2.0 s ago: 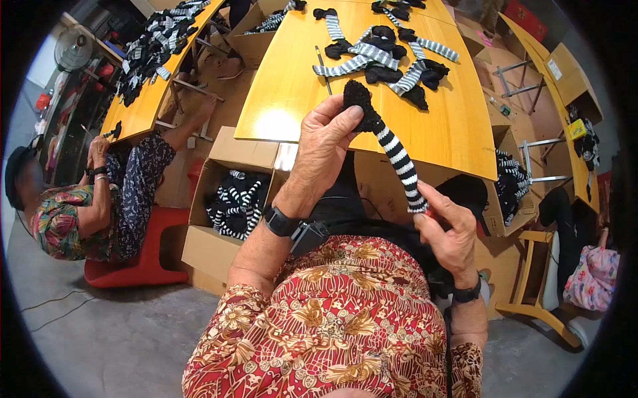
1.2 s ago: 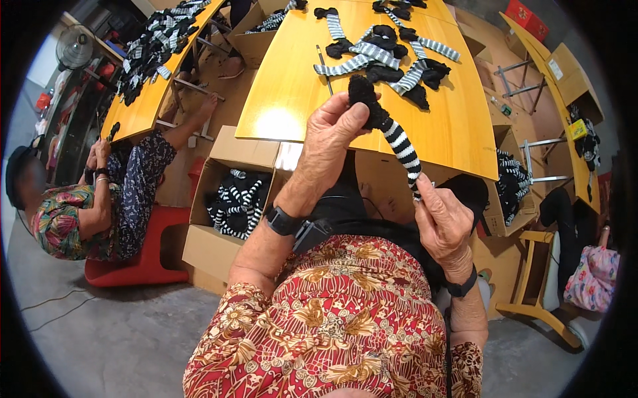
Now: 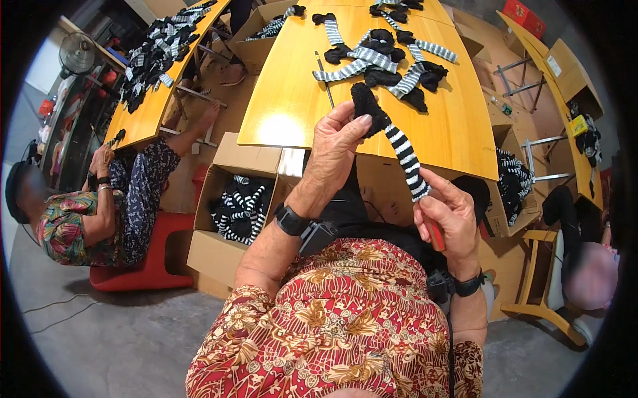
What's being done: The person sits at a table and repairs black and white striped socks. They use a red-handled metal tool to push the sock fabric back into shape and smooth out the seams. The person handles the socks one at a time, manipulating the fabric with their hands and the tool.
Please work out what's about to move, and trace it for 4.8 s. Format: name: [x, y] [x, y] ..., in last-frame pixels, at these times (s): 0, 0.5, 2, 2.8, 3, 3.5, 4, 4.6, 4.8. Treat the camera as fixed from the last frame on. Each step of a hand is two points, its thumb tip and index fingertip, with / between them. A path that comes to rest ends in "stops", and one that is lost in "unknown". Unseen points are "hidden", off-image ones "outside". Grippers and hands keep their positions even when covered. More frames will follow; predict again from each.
black and white striped sock: [395, 137] [384, 139] [396, 135] [403, 134] [401, 133] [398, 166] [400, 156] stops
red-handled screwdriver: [430, 221] [421, 199] [428, 195] [426, 192] [433, 198] [446, 242] [438, 225] [439, 221] [443, 228]
left hand: [367, 119]/[370, 98] [359, 121]/[360, 95] [374, 94]/[379, 91] [387, 107]/[387, 106] [367, 96]/[367, 74] [360, 129]/[383, 121] [380, 120]/[382, 117] [380, 124]/[384, 122] [385, 134]/[385, 134]
right hand: [426, 201]/[419, 170] [413, 202]/[414, 167] [426, 194]/[423, 164] [419, 192]/[425, 163] [424, 198]/[428, 167] [436, 226]/[432, 192] [432, 226]/[431, 194] [437, 222]/[432, 190] [438, 216]/[430, 185]

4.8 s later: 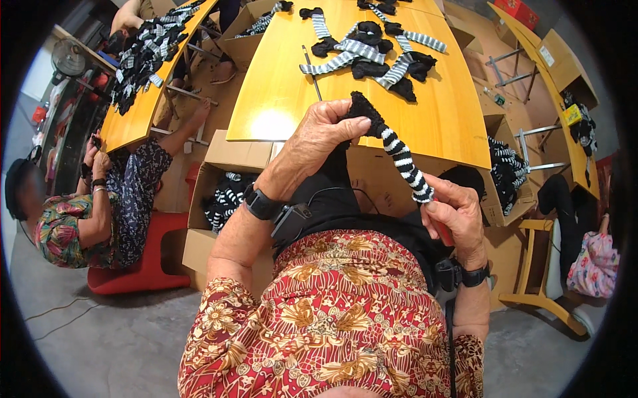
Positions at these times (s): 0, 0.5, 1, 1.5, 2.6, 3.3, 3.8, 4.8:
black and white striped sock: [391, 142] [387, 140] [385, 141] [366, 128] [382, 120] [382, 124] [328, 95] [366, 103]
red-handled screwdriver: [435, 216] [432, 214] [423, 211] [400, 193] [405, 179] [411, 182] [421, 141] [360, 24]
left hand: [371, 123]/[372, 123] [364, 108]/[367, 105] [366, 116]/[369, 112] [343, 92]/[357, 89] [361, 105]/[355, 99] [334, 102]/[343, 90] [302, 71]/[303, 68] [371, 101]/[364, 76]
right hand: [429, 204]/[420, 173] [438, 200]/[422, 175] [429, 200]/[414, 173] [407, 195]/[404, 164] [401, 184]/[404, 150] [412, 187]/[408, 154] [436, 185]/[426, 159] [382, 86]/[390, 76]

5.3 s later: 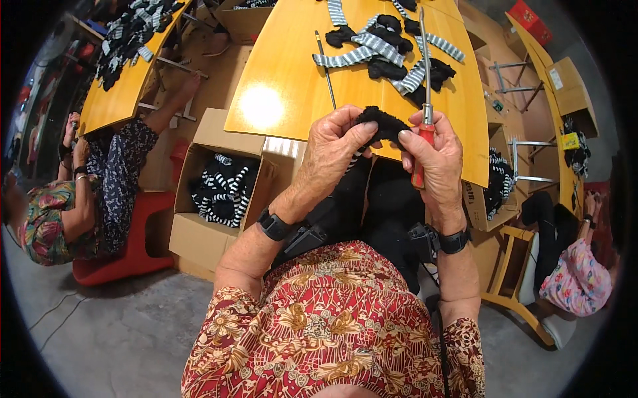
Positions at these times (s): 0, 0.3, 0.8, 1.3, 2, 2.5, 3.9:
black and white striped sock: [375, 129] [366, 151] [277, 156] [218, 180] hidden hidden hidden
red-handled screwdriver: [428, 107] [434, 108] [385, 102] [397, 108] stops
grey and white striped inside-out sock: [413, 79] [413, 79] [413, 79] [413, 79] [420, 83] [364, 119] [404, 172]
left hand: [374, 125]/[377, 118] [375, 163]/[377, 153] [254, 183]/[256, 167] [212, 195]/[210, 192] [221, 178]/[210, 170] [338, 144]/[364, 143] [390, 163]/[391, 151]
right hand: [405, 131]/[415, 119] [401, 131]/[411, 120] [387, 125]/[389, 117] [407, 129]/[408, 120] [416, 83]/[420, 78] [387, 196]/[385, 179] [412, 171]/[412, 171]

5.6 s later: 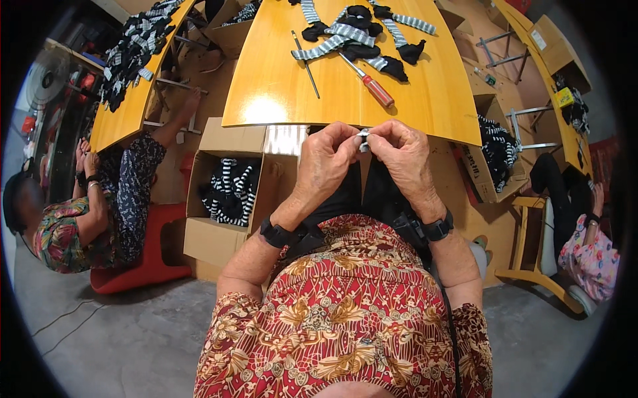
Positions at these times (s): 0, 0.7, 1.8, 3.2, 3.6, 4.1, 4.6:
grey and white striped inside-out sock: [364, 140] [368, 140] [370, 139] [369, 157] [366, 151] [359, 154] [359, 154]
left hand: [361, 137]/[361, 138] [364, 137]/[364, 139] [370, 146]/[367, 144] [366, 152]/[364, 152] [362, 137]/[362, 139] [354, 155]/[357, 149] [353, 151]/[359, 152]
right hand: [373, 135]/[370, 137] [376, 142]/[380, 144] [377, 142]/[377, 145] [376, 154]/[374, 148] [377, 146]/[376, 146] [368, 157]/[365, 156] [373, 153]/[373, 154]

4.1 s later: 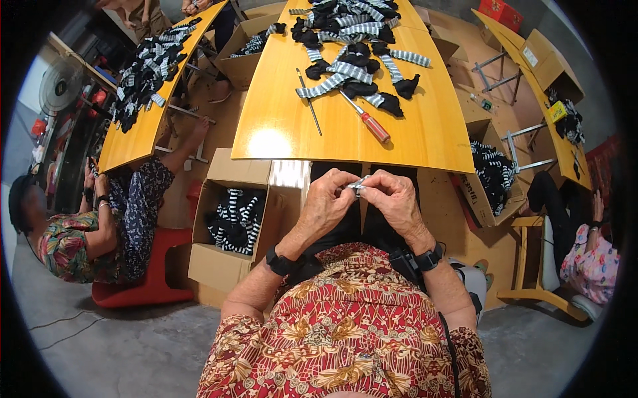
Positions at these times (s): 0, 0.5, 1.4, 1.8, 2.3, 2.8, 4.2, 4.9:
grey and white striped inside-out sock: [357, 187] [357, 187] [352, 176] [364, 179] [365, 184] [372, 186] [368, 179] [369, 190]
left hand: [352, 188]/[355, 183] [351, 185]/[357, 186] [344, 174]/[346, 171] [361, 178]/[361, 178] [359, 173]/[358, 177] [367, 182]/[369, 174] [363, 177]/[362, 164] [365, 185]/[362, 182]
right hand: [364, 191]/[362, 189] [370, 186]/[370, 187] [366, 178]/[366, 180] [374, 182]/[372, 183] [378, 178]/[379, 178] [381, 177]/[380, 177] [376, 174]/[375, 177] [376, 181]/[377, 181]

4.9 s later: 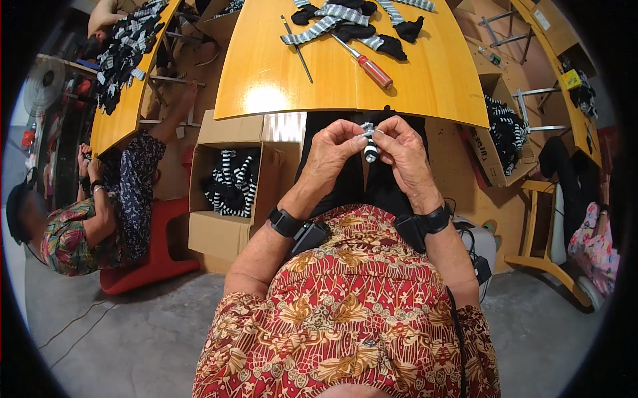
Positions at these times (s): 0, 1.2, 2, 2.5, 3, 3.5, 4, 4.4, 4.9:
left hand: [365, 137]/[362, 134] [369, 132]/[365, 133] [357, 124]/[355, 125] [360, 121]/[357, 122] [360, 124]/[359, 126] [367, 128]/[364, 129] [360, 129]/[360, 132] [357, 127]/[359, 126] [359, 125]/[359, 122]
right hand: [377, 132]/[379, 131] [382, 122]/[382, 126] [377, 125]/[377, 130] [383, 121]/[384, 123] [382, 120]/[383, 125] [384, 120]/[384, 125] [379, 127]/[379, 131] stops

